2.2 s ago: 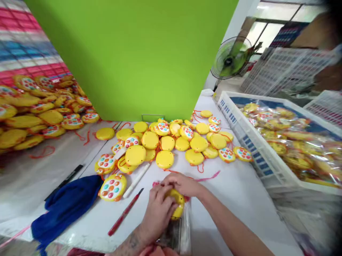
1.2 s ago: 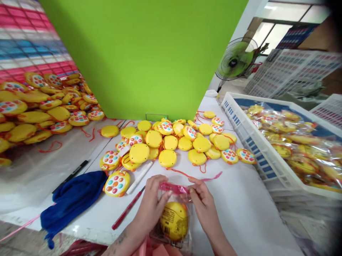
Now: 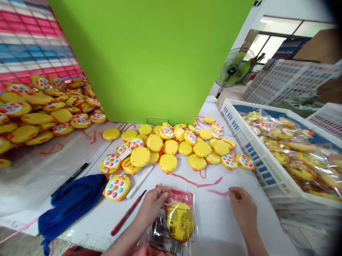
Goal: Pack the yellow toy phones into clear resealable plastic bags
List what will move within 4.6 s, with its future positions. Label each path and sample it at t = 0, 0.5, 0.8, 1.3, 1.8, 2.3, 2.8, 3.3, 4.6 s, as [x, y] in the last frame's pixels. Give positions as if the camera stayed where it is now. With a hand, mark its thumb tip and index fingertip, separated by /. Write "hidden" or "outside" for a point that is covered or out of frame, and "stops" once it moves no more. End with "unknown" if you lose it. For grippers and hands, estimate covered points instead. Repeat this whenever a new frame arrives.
yellow toy phone: [168, 163] [168, 163] [168, 163] [168, 163] [168, 163] [177, 168] [188, 184] [187, 188] [175, 220]
pink seal strip: [218, 193] [249, 213] stops
left hand: [170, 192]/[171, 191] [171, 195]/[171, 193] [169, 194]/[172, 190] [167, 191]/[167, 202] [174, 206]/[174, 200] [176, 209]/[173, 202] [176, 208]/[175, 198] [175, 206]/[175, 195] [175, 195]/[173, 187]
right hand: [230, 192]/[228, 189] [192, 193]/[188, 190] [196, 196]/[193, 195] [196, 191]/[192, 185] unknown

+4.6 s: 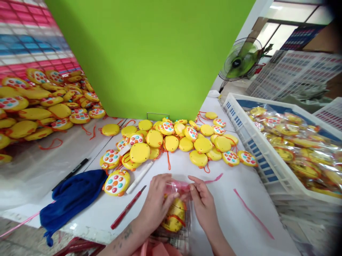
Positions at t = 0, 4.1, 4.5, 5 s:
yellow toy phone: [117, 183] [114, 187] [117, 187] [177, 171]
right hand: [191, 185]/[188, 178] [123, 192]/[114, 177] [119, 200]/[106, 183] [183, 170]/[183, 160]

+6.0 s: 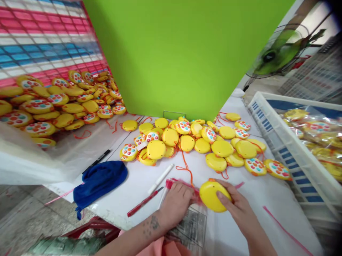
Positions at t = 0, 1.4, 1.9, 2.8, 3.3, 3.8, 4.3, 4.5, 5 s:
yellow toy phone: [215, 196] [192, 219] [193, 216] [192, 216] [192, 216] [191, 216] [196, 217] [197, 219] [218, 202]
clear plastic bag: [187, 218] [192, 214] [192, 211] [192, 213] [193, 212] [192, 212] [197, 218] [199, 218] [221, 202]
pink seal strip: [239, 186] [239, 186] [239, 186] [239, 186] [276, 220] [281, 228] stops
pink seal strip: hidden hidden hidden [252, 221] [259, 233] [296, 250] stops
left hand: [195, 201]/[193, 192] [192, 196]/[190, 187] [186, 186]/[188, 189] [184, 187]/[186, 187] [187, 190]/[186, 191] [187, 192]/[188, 194] [183, 191]/[184, 193] [181, 190]/[179, 196] [185, 188]/[183, 195]
right hand: [219, 193]/[215, 183] [208, 187]/[207, 178] [203, 188]/[198, 179] [268, 213]/[258, 201] [266, 229]/[262, 228] [209, 200]/[204, 196] [217, 203]/[212, 202] [221, 202]/[215, 204] [242, 191]/[234, 197]

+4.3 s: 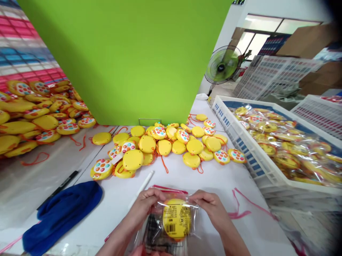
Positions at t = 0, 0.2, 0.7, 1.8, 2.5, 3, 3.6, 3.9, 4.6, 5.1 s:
yellow toy phone: [176, 219] [177, 220] [195, 198] hidden hidden hidden hidden hidden hidden hidden
yellow toy phone: [133, 160] [133, 160] [133, 160] [171, 187] [184, 186] [187, 190] [196, 178] [194, 179] [194, 182] [190, 196]
clear plastic bag: [176, 219] [177, 219] [195, 197] hidden hidden hidden hidden hidden hidden hidden
left hand: [163, 196]/[164, 198] [160, 196]/[159, 203] [164, 193]/[163, 201] [171, 201]/[180, 192] [172, 205]/[170, 200] [172, 207]/[171, 200] [172, 205]/[171, 198] [173, 202]/[172, 200] [170, 208]/[169, 202] [170, 203]/[171, 194]
right hand: [193, 198]/[190, 199] [196, 197]/[192, 200] [210, 182]/[206, 189] [184, 181]/[176, 177] [191, 188]/[191, 179] [187, 189]/[190, 178] [201, 178]/[203, 170] [200, 180]/[201, 169] [200, 182]/[199, 172] [194, 194]/[191, 180]

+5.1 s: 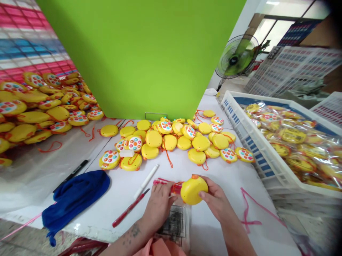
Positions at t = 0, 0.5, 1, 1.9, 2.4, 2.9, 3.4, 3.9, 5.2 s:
yellow toy phone: [194, 191] [186, 182] [176, 189] [176, 220] [175, 214] [178, 207] [176, 205] [182, 207] [182, 217]
clear plastic bag: [172, 215] [173, 214] [173, 216] [175, 217] [174, 211] [176, 206] [175, 204] [180, 207] [180, 214]
left hand: [174, 196]/[174, 188] [173, 200]/[174, 196] [174, 202]/[177, 199] [177, 196]/[177, 198] [163, 190]/[162, 187] [168, 191]/[165, 186] [164, 187]/[164, 181] [170, 188]/[171, 186] [178, 191]/[181, 188]
right hand: [199, 189]/[195, 176] [190, 182]/[190, 174] [178, 186]/[177, 177] [185, 185]/[183, 174] [190, 185]/[189, 175] [192, 184]/[192, 174] [184, 196]/[179, 187] [195, 206]/[190, 199] [179, 188]/[172, 179]

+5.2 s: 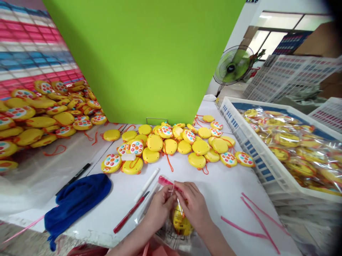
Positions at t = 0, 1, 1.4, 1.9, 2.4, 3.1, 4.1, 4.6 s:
yellow toy phone: [182, 220] [182, 216] [180, 212] [179, 215] [177, 213] [242, 163] hidden hidden
clear plastic bag: [180, 217] [183, 214] [179, 210] [179, 214] [177, 213] [242, 163] hidden hidden
white pen: [147, 185] [147, 185] [147, 185] [147, 185] [147, 185] [148, 184] [100, 199] [97, 185]
stack of clear plastic bags: [168, 228] [168, 228] [168, 228] [168, 228] [168, 228] [168, 228] [151, 219] [153, 215]
left hand: [179, 195]/[182, 192] [175, 196]/[174, 197] [174, 192]/[176, 191] [169, 191]/[174, 188] unknown
right hand: [179, 192]/[173, 183] [228, 195]/[223, 189] [191, 195]/[189, 192] [197, 199]/[194, 194] [201, 189]/[193, 193] [262, 179]/[256, 175] [191, 186]/[189, 183] [190, 187]/[189, 184]

